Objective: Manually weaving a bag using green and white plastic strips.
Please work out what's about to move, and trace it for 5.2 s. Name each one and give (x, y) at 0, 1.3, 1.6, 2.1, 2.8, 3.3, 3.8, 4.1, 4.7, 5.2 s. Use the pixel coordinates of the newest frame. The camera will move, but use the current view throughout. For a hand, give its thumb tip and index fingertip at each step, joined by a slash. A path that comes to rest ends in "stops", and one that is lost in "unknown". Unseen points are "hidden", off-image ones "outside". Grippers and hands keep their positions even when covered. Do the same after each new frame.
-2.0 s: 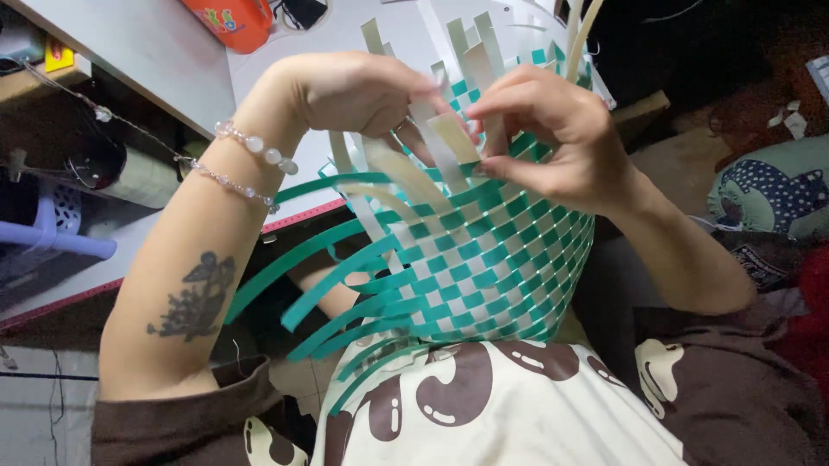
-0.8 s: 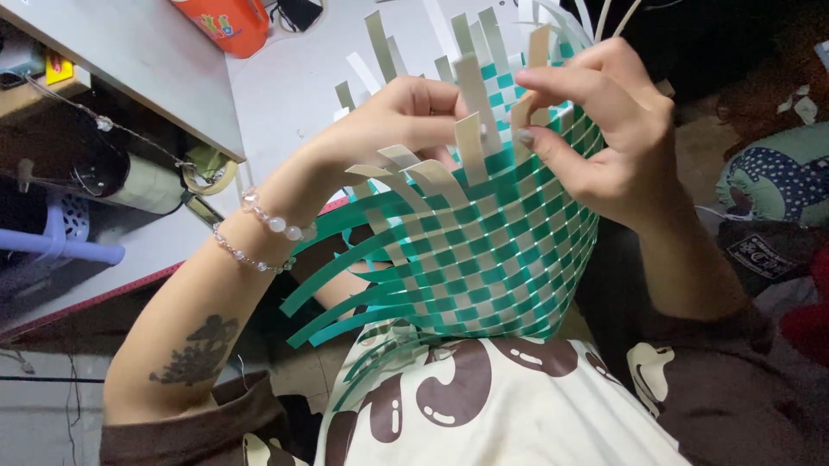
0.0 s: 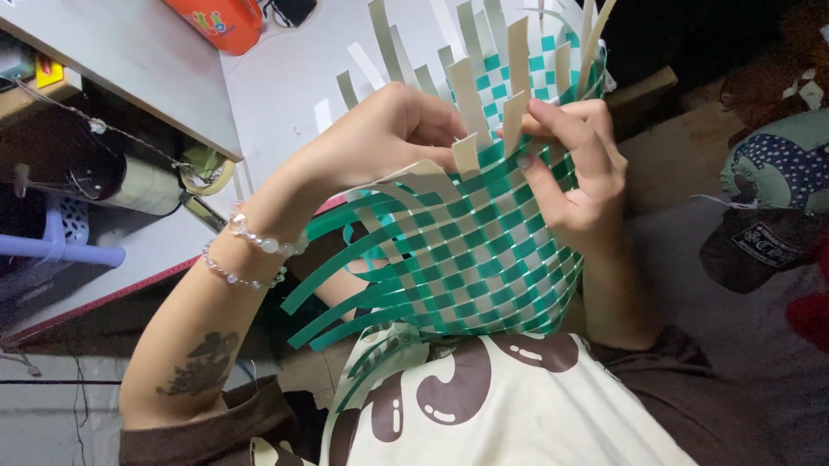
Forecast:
left hand: (466, 164)/(476, 167) (485, 76)/(478, 97) (479, 94)/(468, 115) (513, 67)/(494, 101) (490, 100)/(476, 102) (463, 119)/(462, 134) (458, 119)/(470, 98) (463, 118)/(461, 106) (472, 117)/(461, 123) (456, 89)/(459, 111)
right hand: (530, 148)/(532, 109) (580, 132)/(604, 87) (576, 133)/(595, 97) (572, 117)/(577, 98) (497, 138)/(512, 104) (517, 128)/(515, 121) (539, 115)/(519, 107) (536, 120)/(520, 106) (534, 120)/(522, 105) (522, 112)/(513, 86)

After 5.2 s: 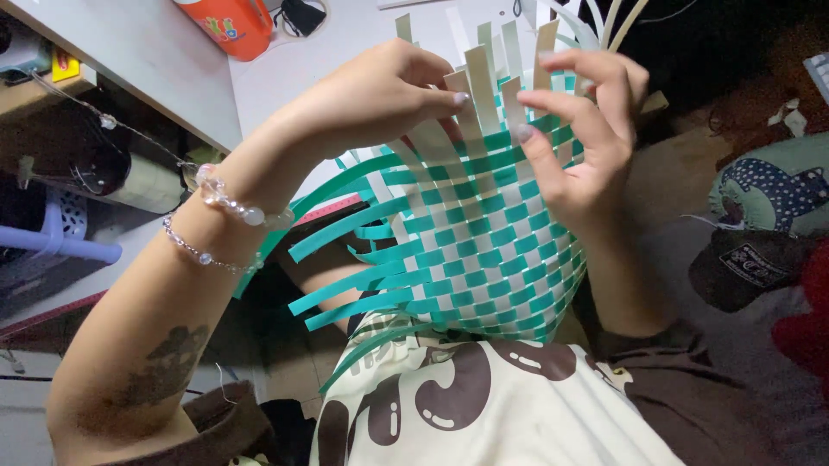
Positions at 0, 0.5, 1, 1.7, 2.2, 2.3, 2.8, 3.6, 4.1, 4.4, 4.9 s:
green and white woven bag: (482, 205) (484, 207) (481, 206) (485, 209) (491, 207) (491, 207) (494, 201) (491, 204) (499, 199) (504, 198) (496, 201)
left hand: (464, 98)/(466, 119) (460, 110)/(451, 136) (446, 188)/(442, 146) (379, 249)/(439, 139) (374, 136)/(413, 99) (375, 138)/(416, 109) (359, 167)/(397, 157) (442, 115)/(440, 94) (423, 177)/(440, 153) (428, 124)/(482, 82) (487, 173)/(497, 150)
right hand: (526, 122)/(518, 97) (464, 138)/(493, 96) (469, 122)/(481, 72) (449, 144)/(452, 113) (446, 156)/(469, 81) (445, 154)/(468, 81) (569, 131)/(579, 103) (476, 139)/(487, 128) (494, 142)/(493, 132) (497, 144)/(506, 125) (527, 96)/(523, 91)

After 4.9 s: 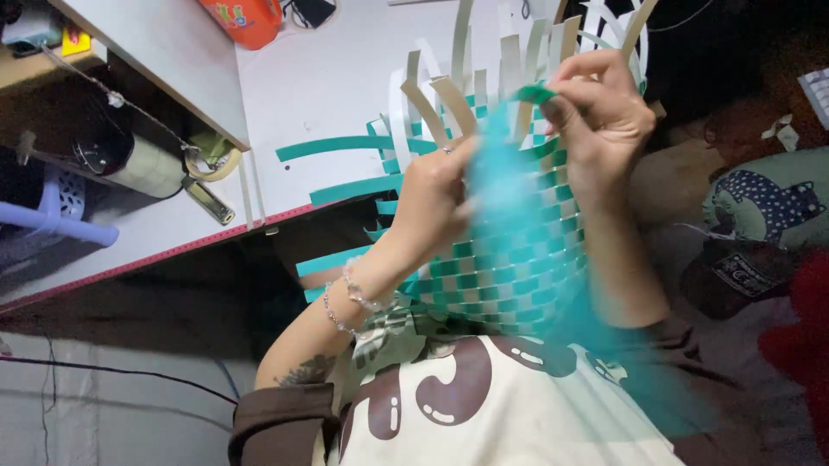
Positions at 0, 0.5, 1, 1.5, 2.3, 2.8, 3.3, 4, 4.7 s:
left hand: (500, 170)/(512, 147) (428, 161)/(435, 136) (470, 165)/(451, 122) (455, 165)/(448, 168) (414, 166)/(418, 155) (419, 158)/(433, 134) (414, 158)/(401, 144) (414, 178)/(415, 154) (410, 175)/(403, 164)
right hand: (545, 95)/(539, 90) (521, 118)/(495, 117) (493, 137)/(490, 129) (472, 139)/(491, 149) (487, 150)/(486, 157) (484, 139)/(487, 140) (483, 149)/(486, 160) (478, 147)/(484, 149) (474, 148)/(486, 150)

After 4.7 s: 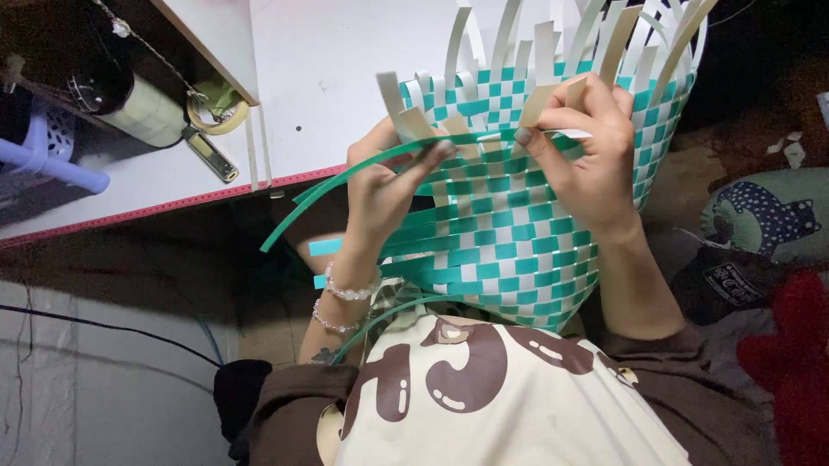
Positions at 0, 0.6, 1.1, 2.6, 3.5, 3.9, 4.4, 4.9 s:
green and white woven bag: (528, 181) (529, 183) (529, 183) (525, 182) (545, 178) (547, 177) (562, 175) (577, 183)
left hand: (447, 148)/(439, 135) (459, 199)/(468, 186) (412, 149)/(392, 109) (340, 196)/(376, 175) (334, 208)/(370, 191) (327, 178)/(352, 157) (489, 197)/(482, 173) (553, 171)/(552, 113)
right hand: (517, 126)/(527, 130) (521, 123)/(531, 130) (522, 127)/(526, 138) (554, 135)/(563, 105) (566, 75)/(564, 12) (561, 75)/(556, 18) (564, 78)/(567, 42) (572, 67)/(594, 36)

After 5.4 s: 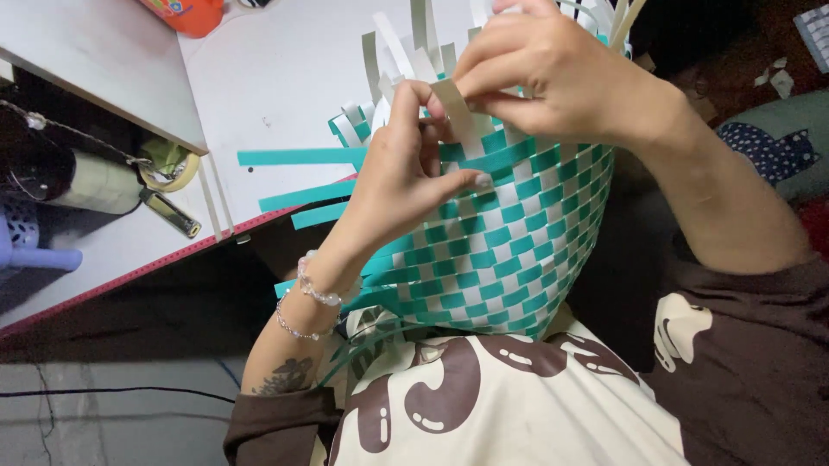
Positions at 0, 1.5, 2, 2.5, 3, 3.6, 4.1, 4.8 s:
left hand: (485, 176)/(437, 124) (468, 168)/(479, 160) (476, 170)/(463, 170) (487, 175)/(487, 157) (489, 173)/(475, 159) (506, 182)/(492, 159) (499, 178)/(481, 159) (501, 176)/(485, 161)
right hand: (470, 90)/(463, 108) (495, 132)/(488, 142) (520, 141)/(520, 144) (519, 150)/(521, 166) (474, 146)/(470, 136) (511, 137)/(482, 139) (509, 154)/(520, 169) (505, 151)/(495, 160)

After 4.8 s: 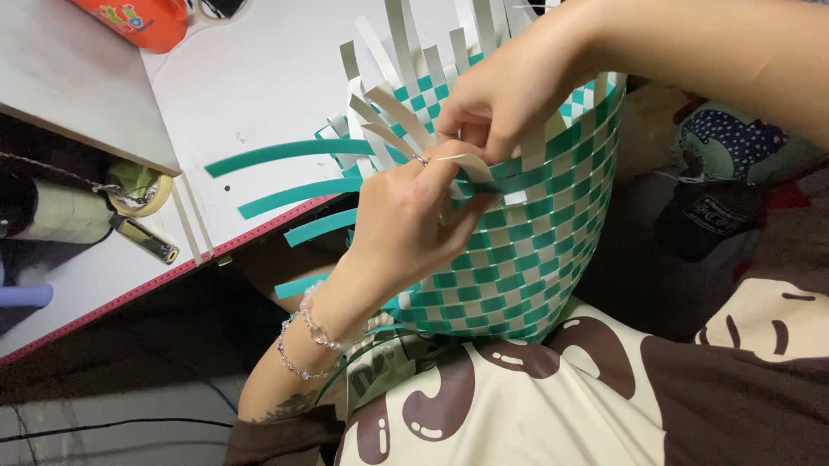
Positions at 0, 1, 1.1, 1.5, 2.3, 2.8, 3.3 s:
green and white woven bag: (495, 197) (495, 199) (496, 196) (501, 191) (489, 198) (477, 204) (475, 206)
left hand: (490, 192)/(474, 178) (526, 190)/(523, 171) (517, 182)/(515, 176) (568, 266)/(561, 198) (477, 149)/(478, 155) (485, 165)/(481, 180) (483, 161)/(490, 176)

